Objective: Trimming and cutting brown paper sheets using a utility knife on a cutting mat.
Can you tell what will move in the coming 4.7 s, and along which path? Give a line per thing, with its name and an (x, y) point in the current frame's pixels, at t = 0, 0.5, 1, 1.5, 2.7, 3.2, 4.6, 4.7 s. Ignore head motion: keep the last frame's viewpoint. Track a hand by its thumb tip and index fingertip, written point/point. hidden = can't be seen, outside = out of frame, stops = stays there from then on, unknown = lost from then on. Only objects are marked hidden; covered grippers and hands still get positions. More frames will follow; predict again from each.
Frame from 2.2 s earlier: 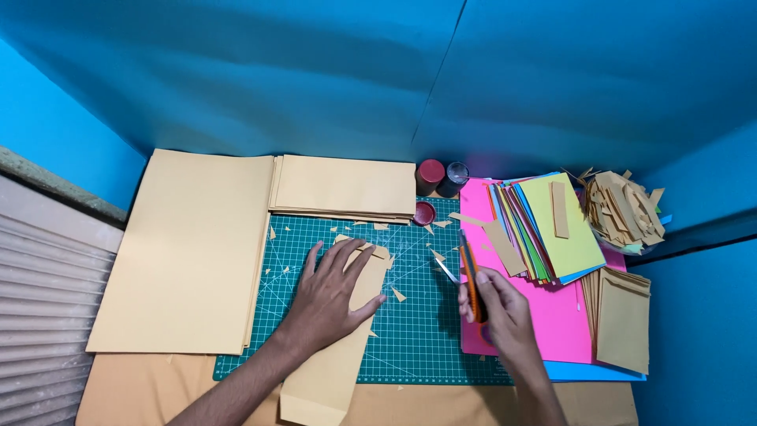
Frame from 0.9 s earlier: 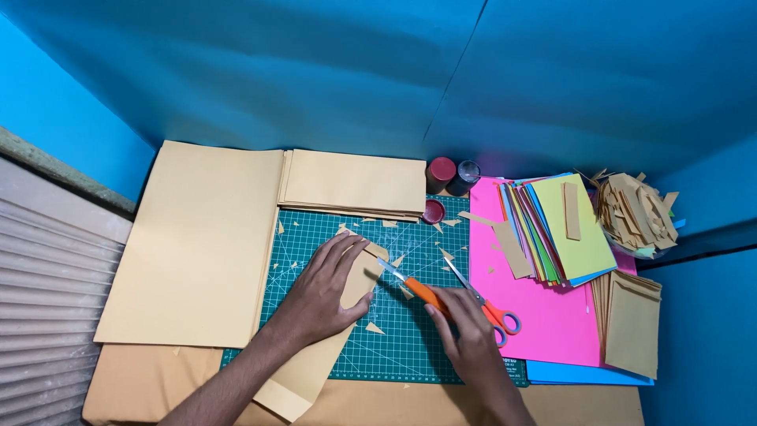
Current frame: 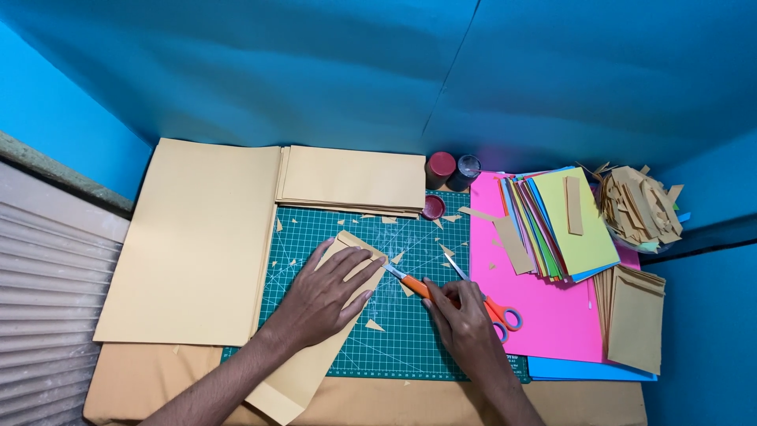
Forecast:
orange utility knife: (415, 285) (419, 281) (420, 277) (420, 275) (424, 265) (426, 282) (410, 261) (409, 261)
right hand: (431, 306)/(428, 276) (437, 297)/(430, 272) (437, 291)/(430, 268) (436, 288)/(429, 263) (442, 277)/(433, 270) (447, 298)/(437, 272) (428, 267)/(418, 259) (427, 268)/(417, 259)

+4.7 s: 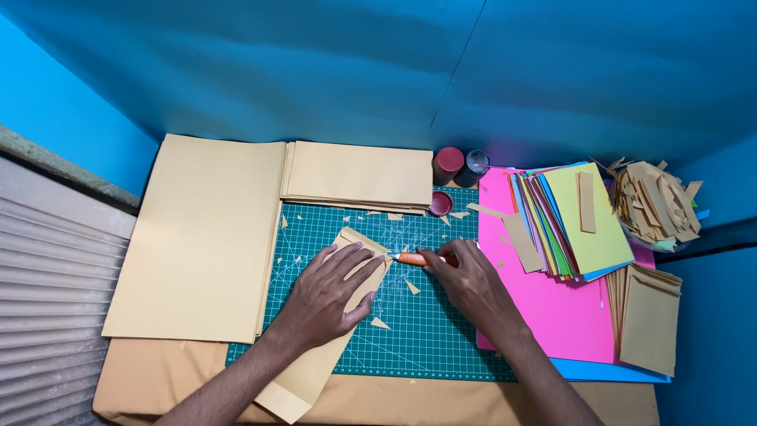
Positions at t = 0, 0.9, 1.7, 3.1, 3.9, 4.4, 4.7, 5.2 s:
orange utility knife: (414, 259) (413, 256) (414, 255) (400, 246) (386, 237) (384, 228) (430, 252) (449, 273)
right hand: (432, 266)/(422, 257) (431, 263)/(419, 253) (431, 264)/(421, 253) (418, 253)/(407, 244) (404, 244)/(392, 235) (401, 236)/(393, 229) (448, 267)/(440, 251) (466, 298)/(464, 267)

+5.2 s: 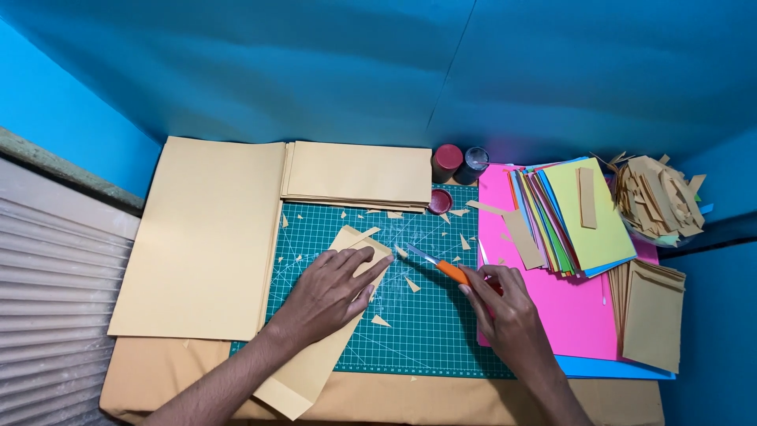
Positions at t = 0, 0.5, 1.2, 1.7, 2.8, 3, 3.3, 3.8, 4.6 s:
orange utility knife: (450, 271) (423, 282) (428, 278) (430, 273) (431, 270) (429, 269) (437, 271) (428, 273) (428, 273)
left hand: (372, 289)/(387, 257) (378, 274)/(387, 247) (374, 276)/(391, 254) (368, 275)/(389, 256) (373, 279)/(383, 270) (374, 276)/(384, 264) (375, 276)/(383, 266) (376, 279)/(382, 261) (375, 255)/(388, 248)
right hand: (467, 295)/(464, 265) (440, 299)/(434, 272) (446, 295)/(438, 269) (454, 291)/(439, 263) (452, 279)/(441, 271) (451, 280)/(440, 270) (460, 283)/(448, 271) (447, 290)/(438, 264) (447, 288)/(439, 265)

